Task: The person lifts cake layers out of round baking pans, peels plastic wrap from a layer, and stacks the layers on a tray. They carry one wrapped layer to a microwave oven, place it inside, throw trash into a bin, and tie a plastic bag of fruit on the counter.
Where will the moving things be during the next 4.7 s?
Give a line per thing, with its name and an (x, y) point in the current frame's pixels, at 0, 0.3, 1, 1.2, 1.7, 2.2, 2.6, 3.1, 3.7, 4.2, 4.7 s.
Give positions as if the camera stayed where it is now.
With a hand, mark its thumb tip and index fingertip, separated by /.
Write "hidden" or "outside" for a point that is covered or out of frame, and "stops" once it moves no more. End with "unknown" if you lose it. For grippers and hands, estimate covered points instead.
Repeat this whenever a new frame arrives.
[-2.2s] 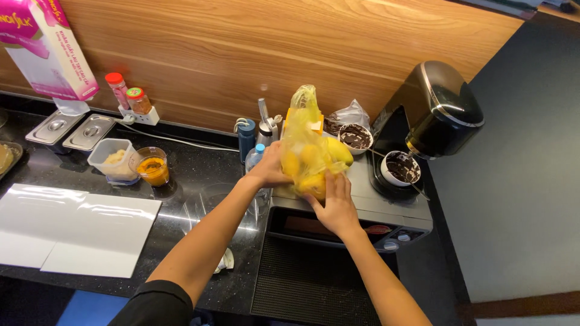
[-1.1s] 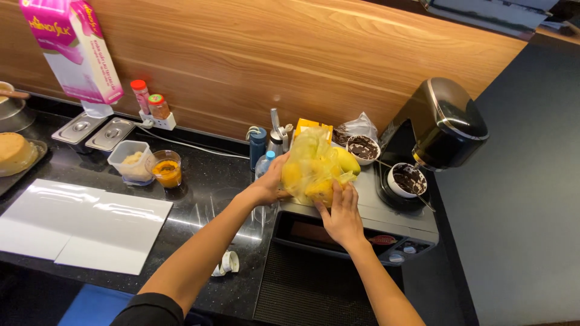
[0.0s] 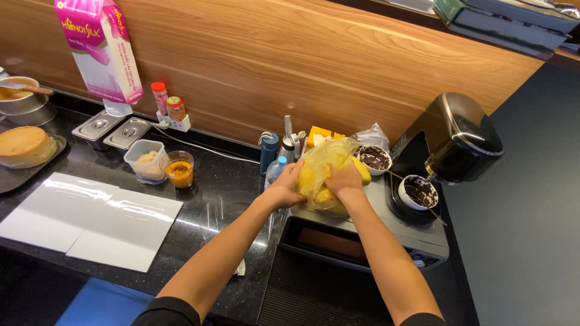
yellow plastic bag of mangoes: (326, 175) (322, 174) (321, 177) (327, 175) (331, 169) (331, 171) (334, 172) (332, 173) (334, 175) (336, 177) (341, 169)
left hand: (307, 200)/(301, 157) (306, 198)/(305, 166) (301, 199)/(299, 173) (300, 201)/(296, 152) (327, 204)/(308, 150) (314, 160)/(310, 153) (327, 198)/(316, 157) (329, 206)/(312, 156) (339, 209)/(315, 158) (346, 206)/(316, 166) (337, 188)/(312, 143)
right hand: (326, 178)/(329, 162) (326, 181)/(335, 169) (334, 218)/(339, 201) (350, 201)/(359, 178) (340, 194)/(355, 182) (338, 199)/(355, 182) (348, 198)/(358, 178) (355, 169)/(374, 163) (358, 168)/(367, 159) (360, 177)/(366, 179) (331, 203)/(371, 184)

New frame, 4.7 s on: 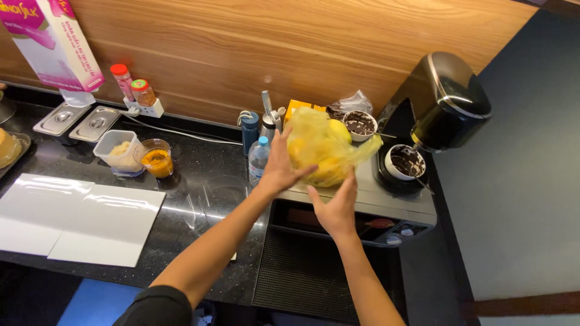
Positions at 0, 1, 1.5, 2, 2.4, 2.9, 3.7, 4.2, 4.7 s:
yellow plastic bag of mangoes: (320, 152) (313, 164) (312, 150) (309, 166) (304, 159) (285, 169) stops
left hand: (317, 173)/(287, 127) (332, 143)/(330, 133) (324, 171)/(322, 158) (271, 198)/(269, 187) (262, 203)/(260, 191) (232, 220)/(232, 210) (180, 273)/(177, 264) (133, 302)/(132, 295) outside/(164, 323)
right hand: (312, 189)/(351, 166) (342, 129)/(340, 121) (318, 137)/(317, 130) (317, 149)/(316, 151) (299, 168)/(306, 154) (323, 194)/(332, 190) (267, 204)/(282, 197) (229, 295)/(237, 289) outside

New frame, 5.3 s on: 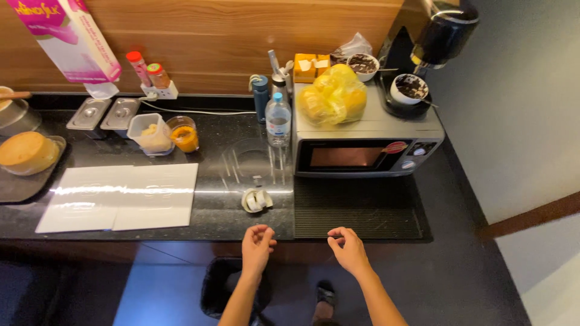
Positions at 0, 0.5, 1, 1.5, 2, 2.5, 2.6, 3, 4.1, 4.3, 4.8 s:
clear water bottle with blue cap: (278, 120) (278, 120) (281, 122) (265, 116) (277, 115) (274, 119) stops
left hand: (270, 230)/(267, 228) (278, 146)/(269, 143) (290, 118)/(273, 94) (273, 111)/(252, 95) (287, 116)/(267, 98) (284, 116)/(256, 93) (281, 121)/(251, 101) (291, 182)/(279, 177) (264, 249)/(271, 249) (243, 270)/(250, 269) (215, 288)/(224, 289)
right hand: (330, 238)/(331, 233) (387, 219)/(383, 217) (388, 228)/(387, 227) (372, 225)/(372, 224) (357, 199)/(356, 198) (361, 202)/(359, 200) (368, 204)/(366, 202) (379, 214)/(376, 213) (306, 267)/(302, 268) (275, 282)/(273, 278) (258, 283)/(256, 290)

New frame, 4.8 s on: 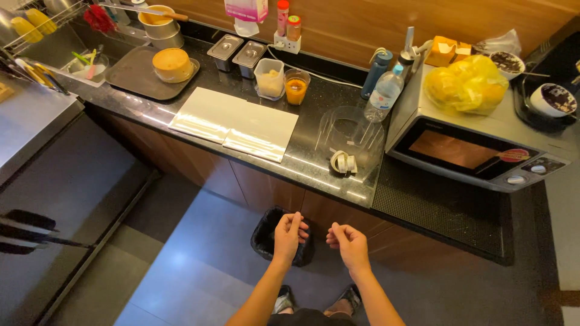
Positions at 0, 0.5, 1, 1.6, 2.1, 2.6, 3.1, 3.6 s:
left hand: (297, 215)/(302, 220) (293, 219)/(304, 230) (297, 223)/(303, 232) (299, 220)/(305, 229) (352, 209)/(356, 218) (504, 195)/(513, 207) outside outside
right hand: (336, 225)/(330, 232) (346, 235)/(341, 238) (345, 238)/(344, 234) (354, 230)/(349, 229) (453, 234)/(432, 227) outside/(565, 209) outside outside

